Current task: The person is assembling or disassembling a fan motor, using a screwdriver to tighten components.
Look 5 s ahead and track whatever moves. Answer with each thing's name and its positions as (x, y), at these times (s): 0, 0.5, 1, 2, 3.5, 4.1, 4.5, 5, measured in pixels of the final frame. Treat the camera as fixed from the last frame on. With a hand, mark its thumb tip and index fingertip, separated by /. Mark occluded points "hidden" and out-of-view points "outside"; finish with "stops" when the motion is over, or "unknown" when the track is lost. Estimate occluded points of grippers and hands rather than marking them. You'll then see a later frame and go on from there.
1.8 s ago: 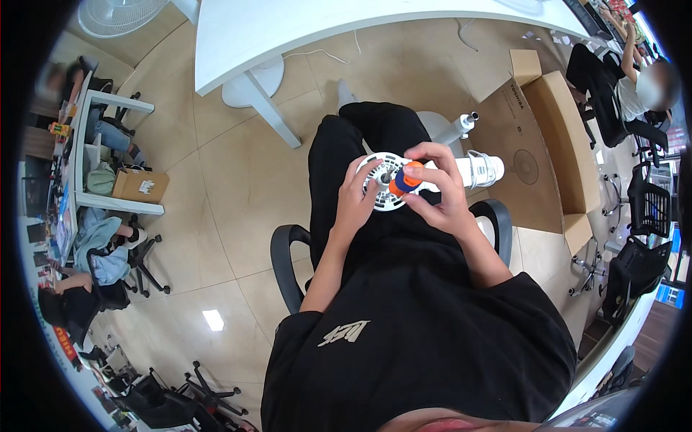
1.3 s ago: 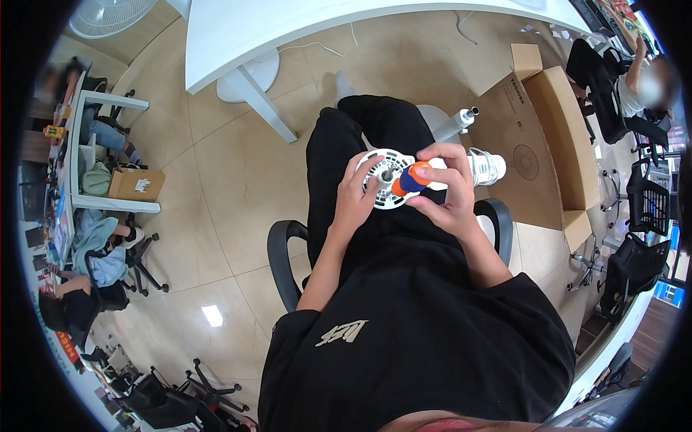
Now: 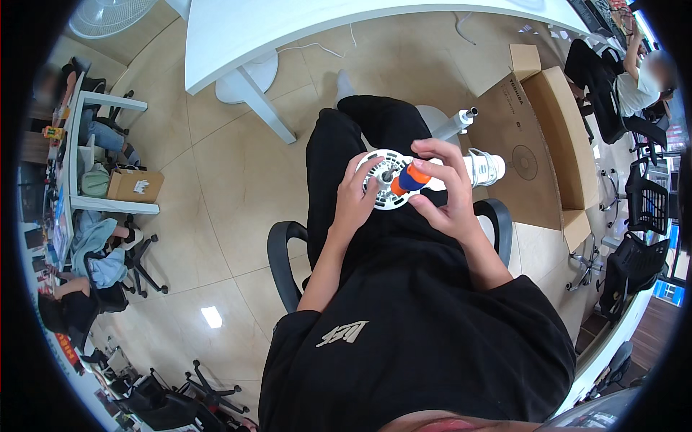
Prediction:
orange and blue screwdriver: (411, 178) (413, 178) (410, 175) (413, 175) outside (474, 54) (460, 149) (458, 158)
small metal screw: hidden hidden hidden hidden outside (389, 50) (397, 157) (399, 166)
right hand: (403, 196)/(416, 161) (408, 194)/(417, 169) (405, 190)/(415, 169) (408, 187)/(411, 161) outside (484, 66)/(514, 46) (467, 156)/(488, 134) (463, 162)/(480, 145)

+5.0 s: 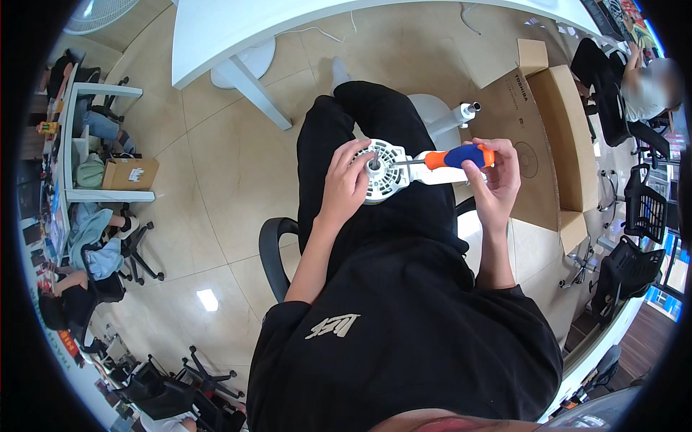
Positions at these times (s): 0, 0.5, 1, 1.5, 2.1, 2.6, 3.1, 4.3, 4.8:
orange and blue screwdriver: (456, 158) (453, 160) (450, 161) (446, 161) (448, 161) (449, 161) (445, 162) (421, 147) (400, 142)
right hand: (461, 163)/(479, 146) (456, 166)/(474, 148) (450, 168)/(469, 149) (446, 168)/(464, 146) (448, 167)/(459, 146) (448, 168)/(460, 147) (443, 169)/(456, 147) (427, 159)/(418, 121) (399, 153)/(398, 123)

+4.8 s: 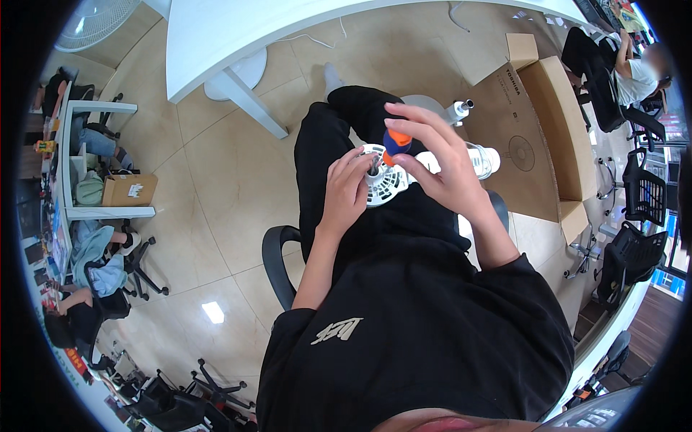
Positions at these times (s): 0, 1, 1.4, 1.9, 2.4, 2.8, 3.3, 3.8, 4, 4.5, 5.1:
orange and blue screwdriver: (396, 144) (404, 141) (410, 141) (427, 147) (415, 147) (394, 145) (401, 146) (419, 145) (408, 144) (396, 141) (406, 143)
left hand: (361, 179)/(372, 161) (367, 180)/(373, 163) (380, 181)/(374, 162) (389, 183)/(385, 165) (385, 182)/(379, 162) (374, 182)/(367, 168) (372, 182)/(366, 170) (382, 180)/(377, 166) (380, 181)/(374, 164) stops
right hand: (395, 155)/(393, 125) (398, 153)/(408, 130) (403, 150)/(410, 134) (416, 159)/(429, 136) (404, 160)/(417, 136) (385, 158)/(391, 139) (395, 154)/(401, 134) (406, 155)/(423, 135) (405, 156)/(413, 133) (399, 151)/(398, 127) (393, 157)/(405, 127)

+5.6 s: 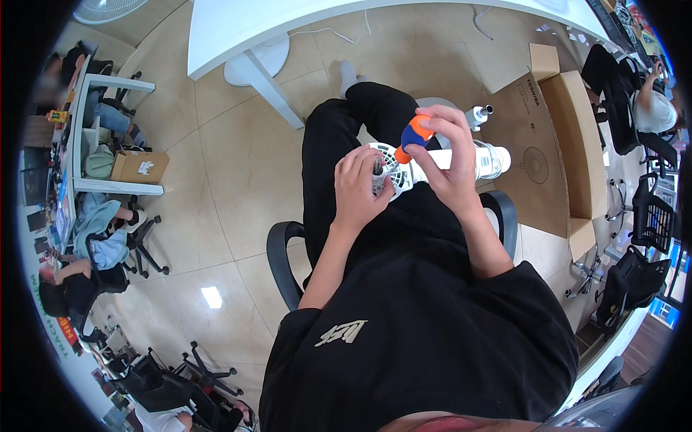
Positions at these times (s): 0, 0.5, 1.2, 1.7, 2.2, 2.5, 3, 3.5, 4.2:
orange and blue screwdriver: (415, 136) (401, 135) (402, 133) (402, 137) (401, 137) (396, 139) (400, 139) (401, 138) (399, 144)
right hand: (407, 149)/(416, 123) (392, 150)/(399, 123) (397, 142)/(402, 118) (393, 144)/(402, 121) (391, 148)/(398, 120) (392, 153)/(394, 125) (398, 150)/(400, 118) (403, 142)/(403, 118) (405, 151)/(397, 129)

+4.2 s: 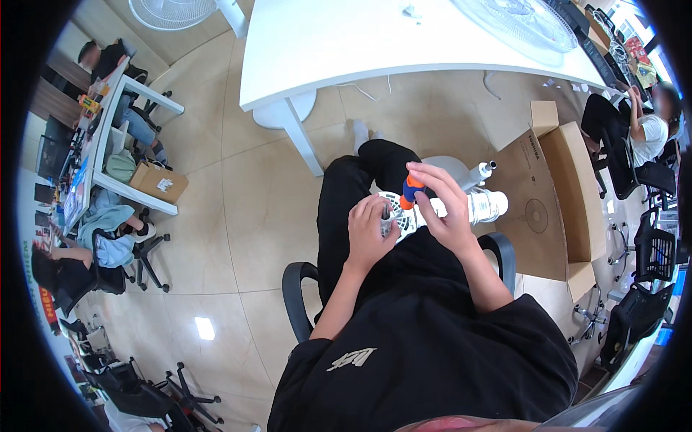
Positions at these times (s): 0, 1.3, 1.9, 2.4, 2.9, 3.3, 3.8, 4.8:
orange and blue screwdriver: (412, 189) (418, 187) (421, 184) stops
left hand: (393, 223)/(387, 207) (395, 219)/(390, 206) (405, 229)/(389, 203) stops
right hand: (416, 196)/(411, 176) (419, 199)/(420, 177) (420, 193)/(422, 171) (424, 193)/(424, 168) (429, 190)/(430, 167) (421, 193)/(425, 172) (419, 192)/(424, 176) (416, 197)/(424, 167)

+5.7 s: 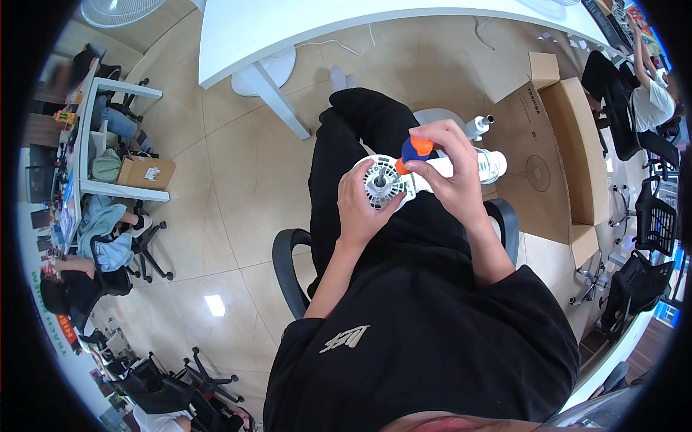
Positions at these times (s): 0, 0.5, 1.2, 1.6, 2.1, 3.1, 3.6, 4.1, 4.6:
orange and blue screwdriver: (414, 152) (447, 116) outside outside (473, 53) (420, 182) (414, 181) stops
small metal screw: hidden hidden hidden hidden (386, 28) (366, 185) stops
left hand: (401, 195)/(372, 163) (401, 195)/(372, 163) (403, 200)/(376, 165) (403, 199)/(376, 164) (400, 193)/(369, 159) (396, 195)/(356, 160) (397, 193)/(364, 166) (397, 192)/(365, 170) (395, 194)/(367, 176)
right hand: (406, 166)/(412, 134) (445, 133)/(470, 101) (424, 1)/outside outside (485, 71)/(523, 61) (422, 195)/(439, 174) (415, 194)/(432, 172) (411, 194)/(426, 169) (413, 201)/(428, 179)

